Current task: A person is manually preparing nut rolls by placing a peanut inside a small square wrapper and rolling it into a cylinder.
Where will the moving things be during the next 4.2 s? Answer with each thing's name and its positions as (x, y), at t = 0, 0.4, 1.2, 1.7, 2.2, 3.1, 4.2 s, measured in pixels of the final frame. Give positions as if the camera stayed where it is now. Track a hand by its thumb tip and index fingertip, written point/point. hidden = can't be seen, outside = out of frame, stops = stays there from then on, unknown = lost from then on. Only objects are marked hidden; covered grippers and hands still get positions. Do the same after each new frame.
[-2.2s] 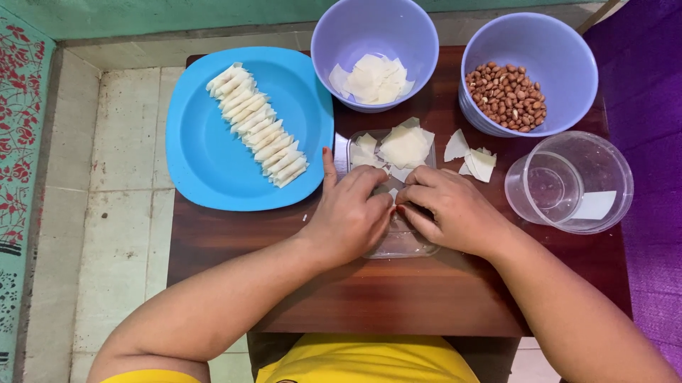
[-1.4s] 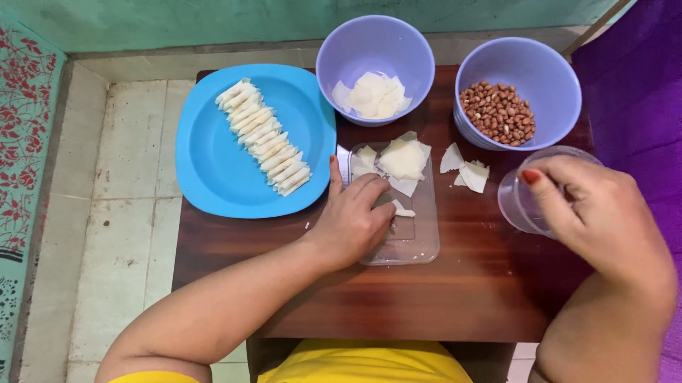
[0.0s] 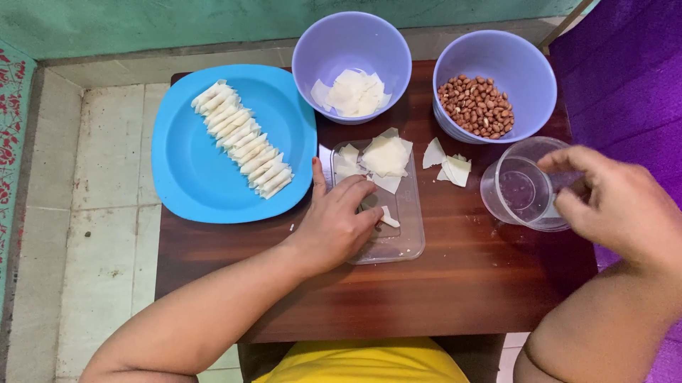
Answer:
small white rolled wrapper: (388, 218) (388, 219) (390, 221) (390, 222) (391, 219) (385, 212) (385, 195)
right hand: (569, 197)/(544, 170) (445, 221)/(413, 209) (417, 215)/(397, 212) (426, 222)/(400, 218) (416, 215)/(404, 209) (391, 223)/(401, 216) (429, 200)/(421, 177)

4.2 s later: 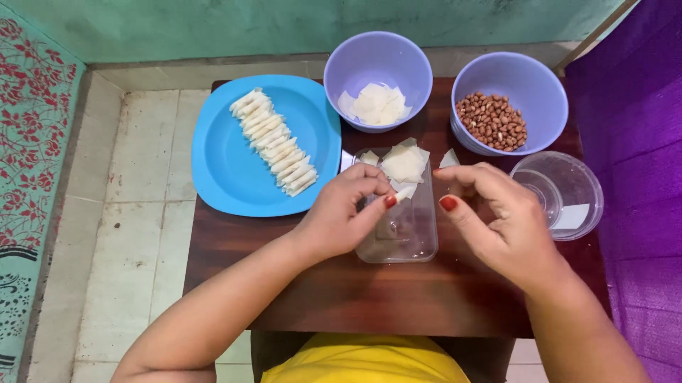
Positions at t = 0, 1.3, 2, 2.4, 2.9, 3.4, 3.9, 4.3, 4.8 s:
small white rolled wrapper: (403, 195) (386, 198) (397, 194) (395, 193) (398, 193) (394, 192) (311, 155) (250, 128) hidden
left hand: (391, 202)/(393, 204) (384, 196)/(387, 205) (394, 212)/(393, 182) (389, 201)/(391, 185) (388, 200)/(390, 191) (385, 198)/(386, 197) (375, 193)/(380, 185) (265, 126)/(267, 117) (264, 135)/(266, 117)
right hand: (445, 199)/(438, 178) (396, 197)/(379, 183) (395, 201)/(391, 193) (396, 200)/(390, 192) (397, 203)/(388, 192) (396, 206)/(388, 188) (397, 209)/(391, 186) (401, 205)/(396, 182) (404, 203)/(399, 183)

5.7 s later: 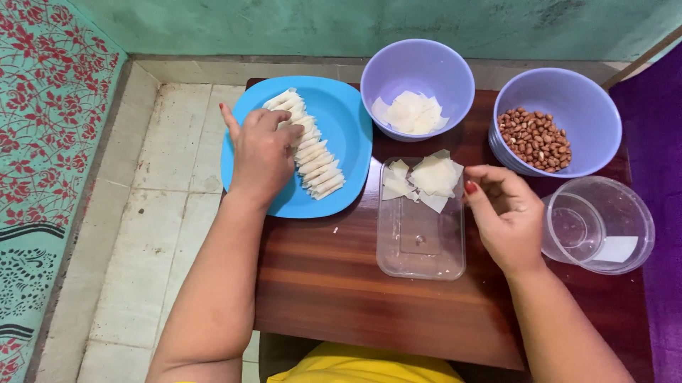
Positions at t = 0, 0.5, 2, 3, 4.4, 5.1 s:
small square white wrapper: hidden hidden hidden (425, 212) (431, 235) (424, 235)
left hand: (284, 140)/(299, 131) (312, 143)/(324, 135) (412, 232)/(419, 205) (413, 218)/(417, 194) (403, 209)/(383, 221) (412, 236)/(409, 220)
right hand: (468, 185)/(469, 170) (437, 194)/(435, 182) (449, 185)/(456, 169) (430, 214)/(428, 217) (451, 219)/(433, 221) (438, 246)/(436, 240)

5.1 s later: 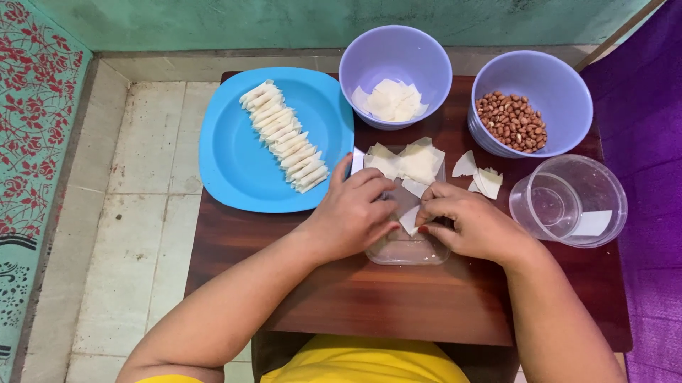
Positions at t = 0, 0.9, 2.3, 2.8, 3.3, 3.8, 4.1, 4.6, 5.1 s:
left hand: (398, 222)/(394, 207) (394, 229)/(389, 237) (402, 238)/(404, 215) (402, 243)/(404, 224) (401, 241)/(403, 225) (402, 240)/(400, 226) (401, 231)/(401, 225) (396, 232)/(404, 220) (400, 233)/(407, 221)
right hand: (424, 230)/(422, 225) (409, 222)/(407, 215) (448, 202)/(433, 207) (443, 207)/(419, 210) (439, 204)/(417, 202) (540, 173)/(521, 154) (537, 116)/(515, 111) (494, 131)/(490, 102) (532, 93)/(520, 92)

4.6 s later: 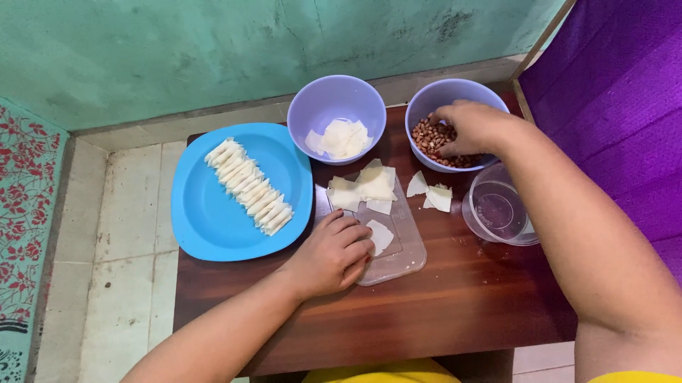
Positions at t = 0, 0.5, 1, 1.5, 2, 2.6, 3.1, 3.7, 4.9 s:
left hand: (368, 258)/(374, 245) (371, 258)/(376, 245) (370, 258)/(375, 246) (371, 258)/(376, 247) (372, 257)/(377, 244) (374, 257)/(371, 245) (377, 255)/(375, 246) (380, 251)/(378, 245) (376, 244)/(376, 239)
right hand: (443, 149)/(435, 124) (464, 114)/(455, 114) (462, 135)/(454, 133) (456, 149)/(452, 146) (458, 146)/(453, 144) (387, 247)/(394, 246) stops

